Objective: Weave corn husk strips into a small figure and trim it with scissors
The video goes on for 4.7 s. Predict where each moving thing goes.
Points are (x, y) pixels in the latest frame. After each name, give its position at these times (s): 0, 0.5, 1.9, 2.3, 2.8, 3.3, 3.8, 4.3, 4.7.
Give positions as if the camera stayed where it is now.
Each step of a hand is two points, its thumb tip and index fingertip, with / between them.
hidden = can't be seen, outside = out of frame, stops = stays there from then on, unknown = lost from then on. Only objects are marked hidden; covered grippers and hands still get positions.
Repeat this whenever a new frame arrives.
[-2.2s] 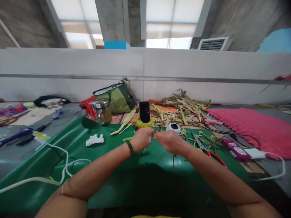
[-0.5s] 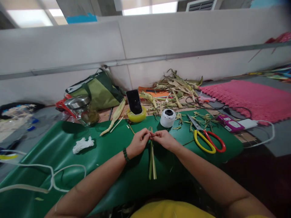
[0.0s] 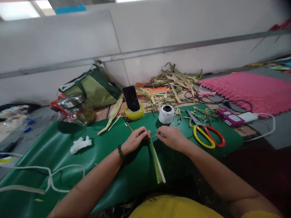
bundle of corn husk strips: (156, 157) (157, 157) (162, 155) (160, 158) (157, 158) (152, 158) (160, 155) (152, 157) (142, 153)
left hand: (150, 132)/(149, 137) (151, 141)/(150, 139) (148, 134)/(150, 137) (149, 135)/(151, 137) (147, 136)/(148, 139) (150, 138)/(153, 140) (153, 134)/(149, 136) (153, 134)/(149, 136) (149, 131)/(147, 135)
right hand: (157, 135)/(157, 136) (154, 137)/(154, 139) (151, 140)/(152, 138) (153, 139)/(154, 143) (152, 138)/(154, 144) (151, 139)/(151, 142) (157, 136)/(158, 138) (151, 137)/(150, 137) (154, 130)/(154, 133)

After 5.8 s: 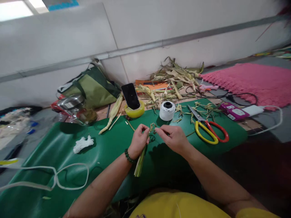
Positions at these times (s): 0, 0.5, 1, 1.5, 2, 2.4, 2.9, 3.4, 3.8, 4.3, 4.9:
bundle of corn husk strips: (144, 150) (157, 156) (156, 160) (153, 163) (148, 158) (145, 156) (146, 156) (156, 153) (148, 148) (154, 152) (163, 152)
left hand: (152, 127)/(147, 131) (155, 132)/(154, 135) (156, 137)/(157, 140) (154, 141)/(155, 144) (155, 134)/(154, 137) (154, 135)/(152, 138) (153, 131)/(147, 129) (149, 131)/(151, 133) (151, 130)/(149, 131) stops
right hand: (155, 129)/(159, 136) (152, 128)/(157, 134) (164, 135)/(166, 139) (150, 130)/(152, 132) (152, 134)/(153, 135) (154, 134)/(148, 125) (151, 134)/(151, 135) (153, 131)/(153, 133) (149, 136)/(155, 142) stops

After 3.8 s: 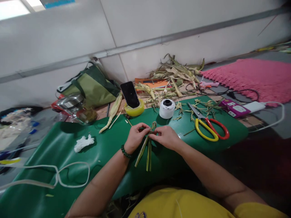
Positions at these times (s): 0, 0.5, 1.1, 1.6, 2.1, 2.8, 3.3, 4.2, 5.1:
bundle of corn husk strips: (148, 146) (154, 150) (163, 150) (161, 153) (164, 148) stops
left hand: (151, 128)/(149, 130) (152, 130)/(151, 131) (152, 130)/(150, 132) (153, 131)/(152, 133) (154, 134)/(151, 134) (153, 136)/(155, 139) (153, 136)/(155, 139) (154, 136)/(154, 138) (156, 135)/(153, 136)
right hand: (149, 135)/(155, 140) (151, 135)/(156, 140) (150, 135)/(154, 141) (150, 135)/(157, 142) (161, 132)/(162, 135) (156, 123)/(161, 131) (155, 130)/(156, 134) (157, 124)/(154, 123) (158, 133)/(157, 135)

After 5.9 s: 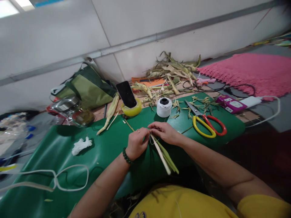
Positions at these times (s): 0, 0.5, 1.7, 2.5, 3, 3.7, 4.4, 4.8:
bundle of corn husk strips: (161, 151) (168, 140) (159, 149) (161, 152) stops
left hand: (147, 134)/(149, 139) (147, 133)/(151, 137) (145, 134)/(147, 136) (154, 133)/(152, 135) (149, 136)/(151, 137) (149, 134)/(153, 135) (149, 134)/(152, 135) (149, 133)/(150, 134)
right hand: (150, 130)/(148, 130) (149, 131)/(149, 134) (158, 130)/(158, 133) (153, 133)/(155, 134) (154, 134)/(153, 136) (152, 136)/(152, 137) (152, 133)/(152, 132) (152, 134)/(150, 132)

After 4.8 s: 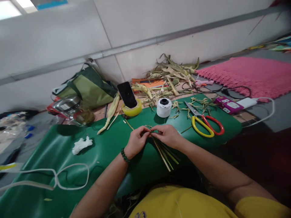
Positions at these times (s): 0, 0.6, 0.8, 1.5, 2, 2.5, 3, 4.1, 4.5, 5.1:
bundle of corn husk strips: (161, 150) (162, 149) (161, 149) (157, 151) (157, 150) (158, 150) (158, 151) (158, 155) (160, 152) (155, 153)
left hand: (149, 132)/(150, 133) (150, 134)/(149, 131) (149, 134)/(151, 133) (148, 129)/(150, 133) (147, 132)/(148, 133) (148, 133)/(150, 131) (148, 132)/(151, 134) (149, 145)/(152, 149) (158, 135)/(161, 141) (151, 137)/(155, 139)
right hand: (152, 134)/(150, 132) (152, 132)/(152, 135) (152, 131)/(152, 134) (152, 131)/(151, 133) (152, 131)/(151, 133) (151, 131)/(151, 134) (152, 131)/(151, 133) (159, 130)/(160, 132) (159, 127)/(159, 131) (165, 131)/(165, 134)

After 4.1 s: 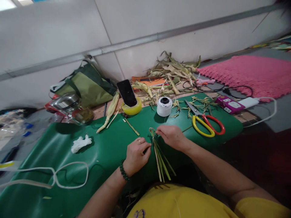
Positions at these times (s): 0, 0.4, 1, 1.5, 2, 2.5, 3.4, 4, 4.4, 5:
bundle of corn husk strips: (158, 154) (160, 151) (155, 152) (158, 147) (162, 157) (155, 147) (154, 151) (153, 158) (157, 161) (155, 157)
scissors with red and yellow handles: (202, 117) (202, 117) (202, 117) (202, 117) (202, 117) (200, 117) (219, 142) (214, 145) (182, 156) (177, 154)
left hand: (149, 145)/(152, 148) (158, 135)/(161, 140) (151, 136)/(155, 138) (152, 131)/(154, 134) (156, 135)/(155, 137) (144, 132)/(144, 132) (143, 136)/(144, 135) (140, 139)/(143, 138) (140, 141)/(146, 140) (140, 142)/(144, 139)
right hand: (159, 129)/(160, 131) (159, 126)/(159, 130) (165, 130)/(165, 134) (157, 137)/(161, 134) (155, 134)/(156, 137) (202, 123)/(201, 117) (216, 153)/(203, 141) (208, 163)/(190, 144) (177, 171)/(174, 153) (174, 170)/(173, 150)

